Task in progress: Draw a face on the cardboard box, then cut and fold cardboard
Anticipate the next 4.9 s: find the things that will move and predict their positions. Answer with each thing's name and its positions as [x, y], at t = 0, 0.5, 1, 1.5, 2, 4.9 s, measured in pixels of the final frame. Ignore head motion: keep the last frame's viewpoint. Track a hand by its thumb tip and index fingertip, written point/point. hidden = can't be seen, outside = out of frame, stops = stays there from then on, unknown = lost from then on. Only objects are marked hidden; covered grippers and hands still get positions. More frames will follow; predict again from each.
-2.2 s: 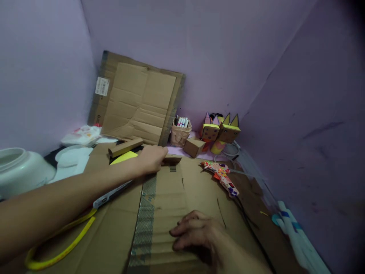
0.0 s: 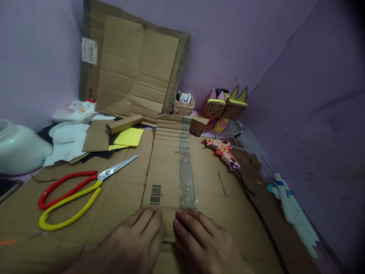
creased cardboard strip with tape and barcode: [171, 179] [172, 173] [171, 162] [171, 174] [170, 165] [173, 180]
left hand: [156, 239]/[166, 222] [160, 233]/[166, 228] [159, 204]/[161, 217] [160, 227]/[162, 231] [157, 201]/[157, 209] [154, 210]/[157, 213]
right hand: [181, 234]/[172, 223] [186, 225]/[173, 217] [172, 201]/[174, 214] [179, 221]/[170, 221] [176, 200]/[178, 212] [190, 213]/[182, 215]

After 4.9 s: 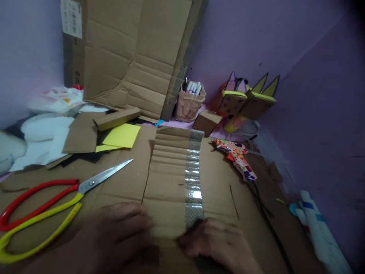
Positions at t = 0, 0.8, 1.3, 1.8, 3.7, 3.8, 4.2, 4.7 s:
creased cardboard strip with tape and barcode: [173, 198] [178, 180] [174, 200] [178, 185] [176, 205] [176, 205] [174, 208] [171, 207]
left hand: [146, 243]/[151, 243] [153, 210]/[153, 216] [137, 235]/[164, 224] [152, 206]/[158, 206] [109, 250]/[154, 256] [107, 251]/[155, 253] outside/[150, 256] [110, 262]/[148, 250]
right hand: [195, 259]/[182, 253] [189, 213]/[182, 208] [197, 230]/[185, 230] [195, 209]/[188, 206] [237, 244]/[226, 232] [234, 248]/[217, 235] [229, 253]/[203, 242] [217, 238]/[198, 236]

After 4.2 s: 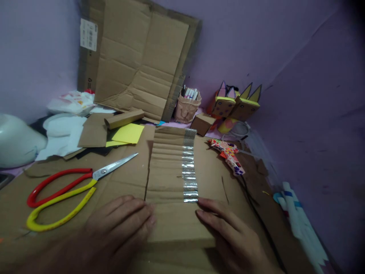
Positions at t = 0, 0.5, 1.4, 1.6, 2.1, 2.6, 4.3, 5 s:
creased cardboard strip with tape and barcode: [174, 190] [171, 189] [172, 185] [175, 187] [183, 180] [185, 188] [177, 255] [177, 260]
left hand: [124, 235]/[155, 225] [124, 227]/[153, 220] [136, 205]/[145, 212] [139, 207]/[145, 217] [131, 214]/[137, 232] [142, 220]/[148, 225] unknown
right hand: [218, 225]/[197, 214] [209, 213]/[193, 209] [201, 209]/[196, 210] [198, 209]/[199, 211] [200, 221]/[203, 221] [202, 224]/[197, 222] [197, 264]/[185, 194] [199, 250]/[186, 208]

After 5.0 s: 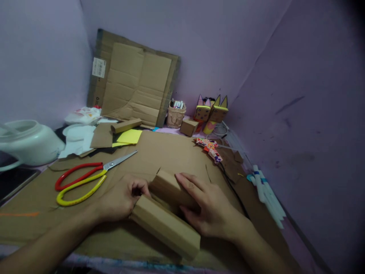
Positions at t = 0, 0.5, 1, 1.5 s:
right hand: [185, 206]/[175, 176] [185, 205]/[168, 184] [188, 234]/[170, 187] [180, 229]/[169, 186]

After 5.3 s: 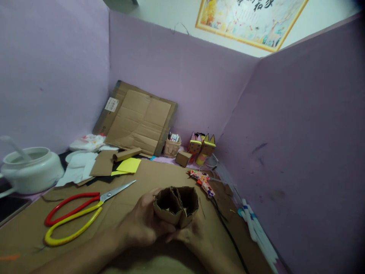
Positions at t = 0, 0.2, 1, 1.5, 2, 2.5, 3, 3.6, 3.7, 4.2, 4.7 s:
creased cardboard strip with tape and barcode: [177, 205] [175, 204] [171, 206] [163, 222] [164, 209] [162, 210] [163, 210] [162, 214] [162, 214] [162, 207] [163, 217]
left hand: [172, 231]/[177, 208] [175, 231]/[178, 201] [154, 215]/[153, 211] [129, 268]/[144, 256] [142, 228]/[147, 221] [130, 237]/[150, 229] [130, 235]/[149, 227] outside outside [149, 249]/[143, 267] [121, 272]/[140, 266]

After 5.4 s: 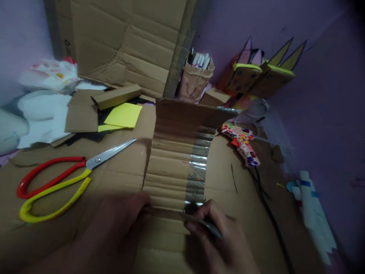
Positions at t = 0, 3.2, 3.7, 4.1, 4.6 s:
creased cardboard strip with tape and barcode: [178, 171] [175, 174] [174, 177] [175, 179] [173, 188]
right hand: [193, 224]/[196, 233] [211, 207]/[196, 202] [210, 210]/[194, 208] [209, 214]/[197, 209] [227, 215]/[215, 207]

